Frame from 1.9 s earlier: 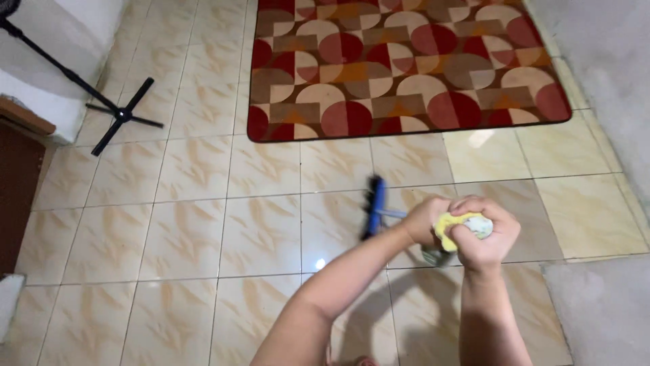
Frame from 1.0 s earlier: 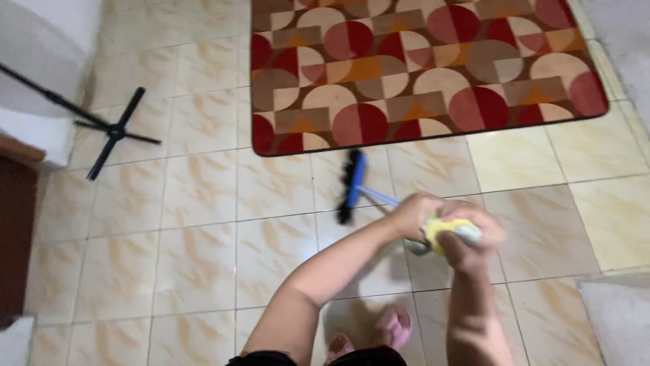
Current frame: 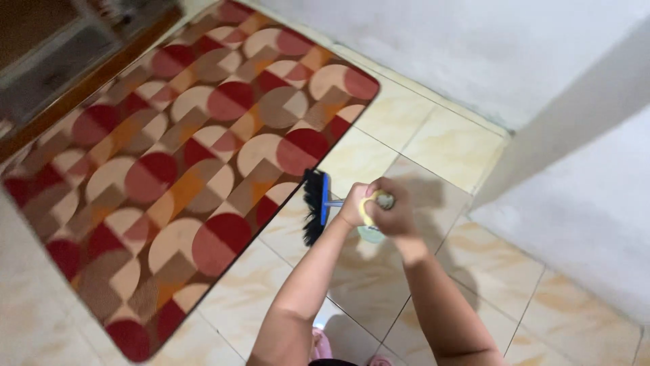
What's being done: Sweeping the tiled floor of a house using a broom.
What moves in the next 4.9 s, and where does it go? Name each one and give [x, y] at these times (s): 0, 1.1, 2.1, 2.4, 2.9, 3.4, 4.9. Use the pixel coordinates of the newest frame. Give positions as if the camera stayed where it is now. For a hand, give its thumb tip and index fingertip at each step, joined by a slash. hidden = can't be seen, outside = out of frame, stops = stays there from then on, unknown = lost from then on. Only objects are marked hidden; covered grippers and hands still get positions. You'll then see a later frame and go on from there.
blue broom with black bristles: [333, 204] [408, 196] [412, 143] [407, 134] [492, 191] [491, 214] [451, 268]
left hand: [390, 217]/[389, 203] [476, 243]/[482, 228] [442, 196]/[472, 184] [446, 202]/[456, 189] [498, 266]/[524, 264] [511, 286]/[525, 283] outside
right hand: [375, 205]/[375, 197] [475, 225]/[476, 220] [459, 170]/[462, 164] [445, 177]/[447, 171] [510, 230]/[520, 229] [529, 255]/[536, 253] [481, 351]/[490, 349]

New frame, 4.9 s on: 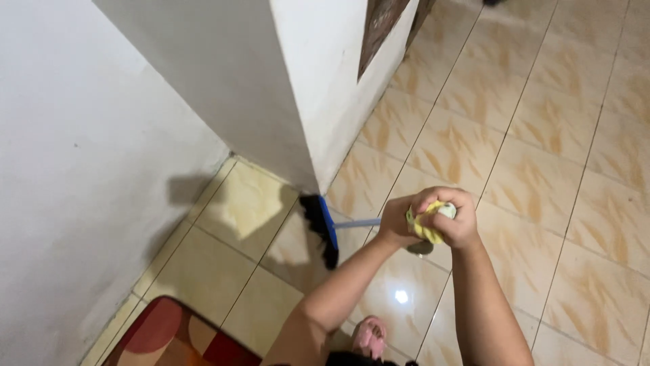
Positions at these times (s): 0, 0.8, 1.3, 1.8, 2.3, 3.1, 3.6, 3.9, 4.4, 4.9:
blue broom with black bristles: [350, 225] [392, 185] [408, 120] [418, 107] [393, 176] [407, 223] [528, 140] [512, 147] [508, 96] [460, 48]
left hand: [438, 223]/[427, 204] [458, 155]/[446, 146] [452, 140]/[448, 131] [434, 138]/[430, 146] [461, 151]/[447, 143] [475, 185]/[460, 173] [587, 147]/[569, 130] [567, 139]/[552, 132] [574, 107]/[561, 89] [511, 66]/[506, 54]
right hand: [426, 214]/[424, 207] [443, 162]/[437, 158] [428, 138]/[428, 134] [430, 125]/[430, 123] [465, 141]/[454, 141] [479, 176]/[467, 175] [618, 142]/[610, 139] [597, 131]/[590, 130] [597, 84]/[593, 78] [520, 42]/[518, 40]

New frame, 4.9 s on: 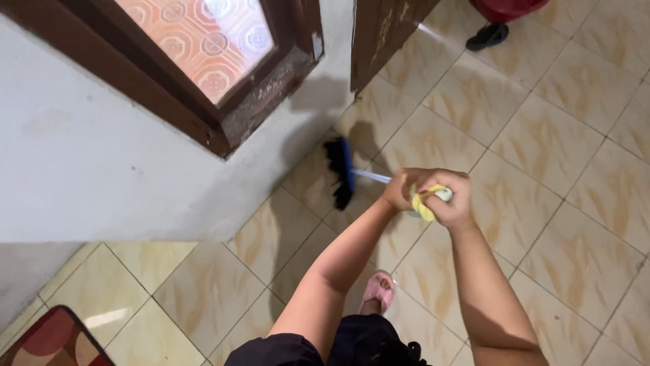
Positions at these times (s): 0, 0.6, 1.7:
blue broom with black bristles: [368, 175] [368, 124] [467, 114]
left hand: [432, 200]/[429, 181] [405, 136]/[400, 134] [518, 136]/[510, 132]
right hand: [427, 194]/[423, 191] [390, 118]/[389, 119] [518, 138]/[510, 132]

